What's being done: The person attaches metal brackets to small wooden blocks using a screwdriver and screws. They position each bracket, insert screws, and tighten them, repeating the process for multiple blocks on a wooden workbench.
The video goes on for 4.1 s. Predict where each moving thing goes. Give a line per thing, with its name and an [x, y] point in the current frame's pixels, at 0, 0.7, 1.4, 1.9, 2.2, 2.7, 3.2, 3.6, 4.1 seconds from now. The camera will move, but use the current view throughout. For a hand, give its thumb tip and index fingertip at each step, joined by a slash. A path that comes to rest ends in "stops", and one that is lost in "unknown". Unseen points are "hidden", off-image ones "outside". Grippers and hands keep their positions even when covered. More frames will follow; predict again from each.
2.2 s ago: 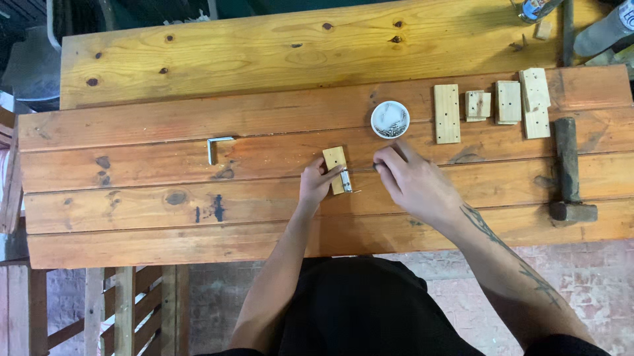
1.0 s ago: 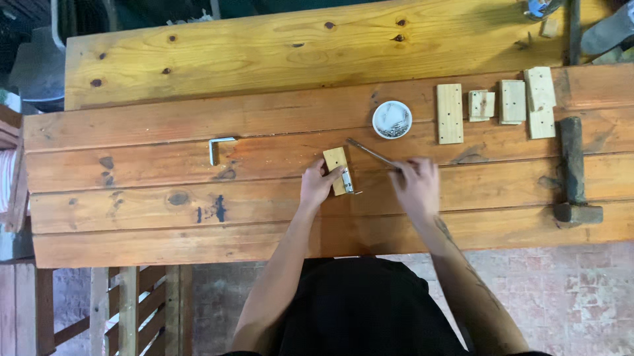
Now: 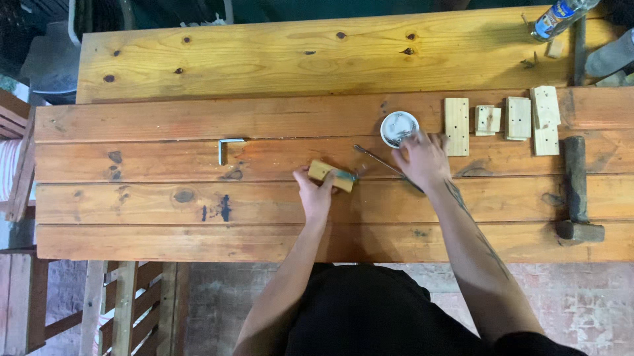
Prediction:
green and black screwdriver: [392, 168] [404, 170] [373, 175] [366, 168] [350, 159] [357, 164] [364, 169] [383, 160] [377, 171]
wooden block with holes: [332, 176] [342, 189] [346, 197] [345, 198] [345, 199] [343, 205] [346, 198] stops
white bowl of screws: [399, 130] [412, 141] stops
left hand: [333, 173]/[310, 169] [342, 192]/[337, 175] [341, 186]/[337, 182] [344, 183]/[339, 186] [345, 182]/[338, 184] [339, 189]/[337, 185] [345, 184]/[338, 183] stops
right hand: [394, 152]/[404, 151] [415, 187]/[425, 174] [364, 175]/[373, 166] [356, 167]/[371, 163] [344, 171]/[362, 170] [357, 173]/[360, 183] [360, 178]/[351, 156] [373, 160]/[380, 146] [367, 166]/[377, 162]

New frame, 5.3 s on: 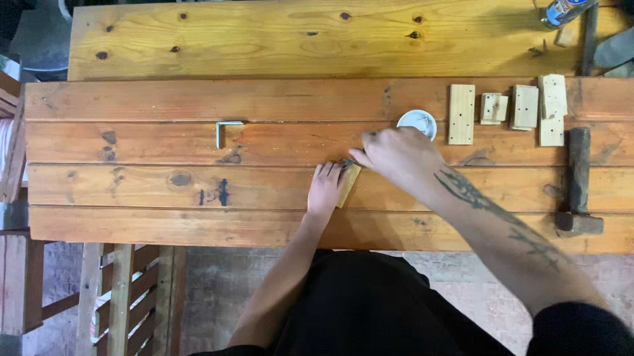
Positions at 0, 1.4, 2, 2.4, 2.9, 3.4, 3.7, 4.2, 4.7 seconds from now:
green and black screwdriver: [361, 153] hidden [356, 151] [364, 152] [369, 150] [420, 173] [413, 179] [398, 178] [398, 178]
left hand: [349, 171]/[344, 171] [340, 170]/[343, 165] [345, 168]/[345, 163] [347, 168]/[346, 162] [345, 169]/[345, 162] [345, 168]/[343, 162] [347, 169]/[346, 163] [341, 177]/[339, 164] [336, 172]/[337, 170]
right hand: [357, 153]/[379, 152] [342, 173]/[343, 161] [363, 168]/[353, 157] [368, 167]/[358, 156] [369, 169]/[363, 156] [429, 178]/[429, 168] [419, 191]/[425, 183] [345, 171]/[354, 166] [352, 168]/[346, 166]

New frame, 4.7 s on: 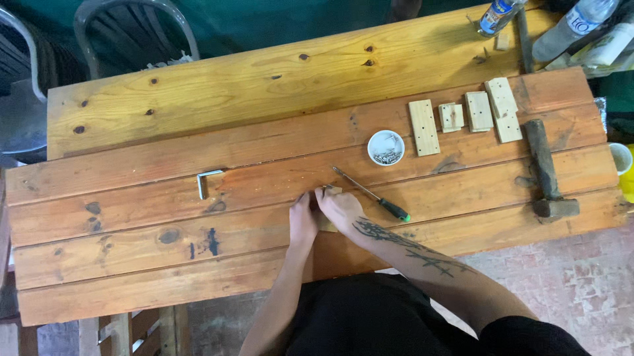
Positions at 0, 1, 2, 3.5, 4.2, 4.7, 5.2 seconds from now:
green and black screwdriver: [377, 198] [377, 198] [377, 198] [439, 210] [477, 207] stops
wooden block with holes: [327, 216] [423, 134] stops
metal L-bracket: [328, 189] [255, 191] hidden hidden hidden hidden hidden
small sledgehammer: [545, 173] [545, 173] [545, 173] [545, 173] [553, 164] [600, 137] [594, 141]
left hand: [317, 203]/[318, 201] [252, 206]/[247, 207] [250, 205]/[241, 207] [322, 206]/[311, 197] stops
right hand: [332, 197]/[326, 196] [266, 189]/[269, 187] [275, 192]/[284, 179] [444, 221]/[446, 215] [539, 172]/[555, 175] [584, 148]/[601, 149] [578, 150]/[596, 150]

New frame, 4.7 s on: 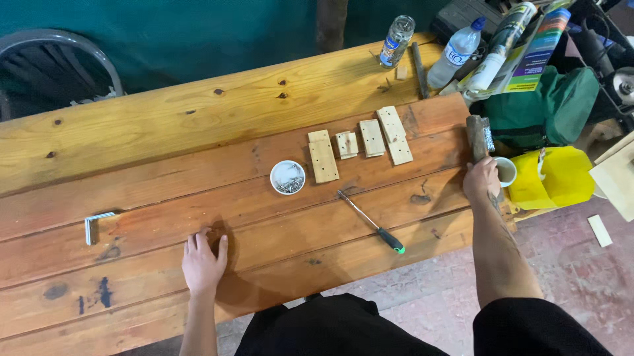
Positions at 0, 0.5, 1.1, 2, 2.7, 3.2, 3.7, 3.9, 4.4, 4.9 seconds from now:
wooden block with holes: [323, 161] [323, 161] [323, 161] [323, 161] [323, 161] [323, 161] [317, 160] [270, 195] [222, 253] [192, 249]
small sledgehammer: [479, 153] [473, 157] [470, 167] [472, 162] [455, 166] [448, 169] stops
left hand: [223, 238]/[208, 232] [223, 238]/[208, 231] [221, 239]/[205, 233] [218, 238]/[208, 232] [216, 238]/[206, 234] [220, 266]/[216, 247] [268, 234]/[273, 218] [264, 230]/[245, 191] [234, 264]/[227, 239] [116, 245]/[86, 245]
right hand: [471, 163]/[484, 163] [464, 166]/[478, 165] [408, 183]/[429, 178] [465, 177]/[489, 176] [450, 183]/[467, 184] [337, 228]/[348, 217] [314, 173]/[325, 178] [289, 212]/[296, 211] [259, 257]/[256, 241] [130, 228]/[123, 210]

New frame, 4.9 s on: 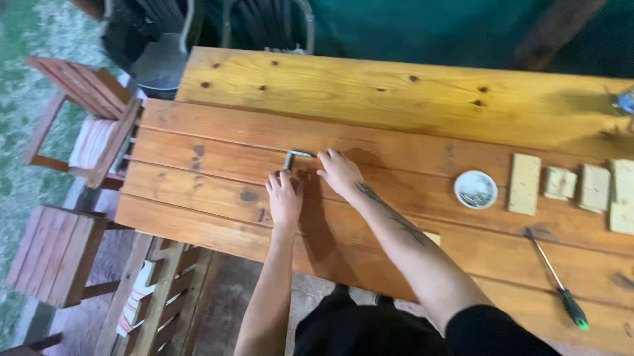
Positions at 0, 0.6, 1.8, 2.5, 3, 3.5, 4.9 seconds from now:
wooden block with holes: [432, 239] [432, 239] [432, 239] [432, 239] [432, 239] [429, 219] [411, 214]
metal L-bracket: hidden [293, 160] [401, 222] [402, 221] [402, 222] [400, 221] [395, 219]
left hand: [304, 183]/[285, 173] [287, 178]/[281, 176] [387, 225]/[390, 217] [392, 225]/[390, 215] [391, 234]/[375, 229] [402, 231]/[401, 227] [398, 232]/[398, 225]
right hand: [319, 174]/[320, 157] [312, 165]/[312, 162] [413, 232]/[417, 220] [414, 225]/[416, 224] [414, 225]/[417, 224] [417, 221]/[417, 218] [409, 219]/[411, 217]

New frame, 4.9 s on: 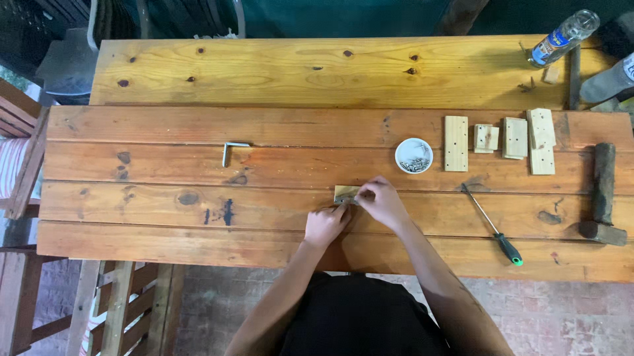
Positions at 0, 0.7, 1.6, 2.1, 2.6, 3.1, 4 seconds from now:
green and black screwdriver: [495, 231] [495, 231] [494, 235] [411, 210] [382, 198] [364, 203] [351, 188]
wooden block with holes: [348, 193] [356, 207] [360, 201] [359, 202] [359, 202] [358, 203] [359, 210]
metal L-bracket: [344, 200] [346, 194] [347, 187] stops
right hand: [356, 197]/[358, 195] [354, 209]/[357, 207] [500, 262]/[511, 250] [419, 215]/[425, 205] [377, 199]/[385, 189] [359, 208]/[375, 198] [350, 201]/[354, 185]

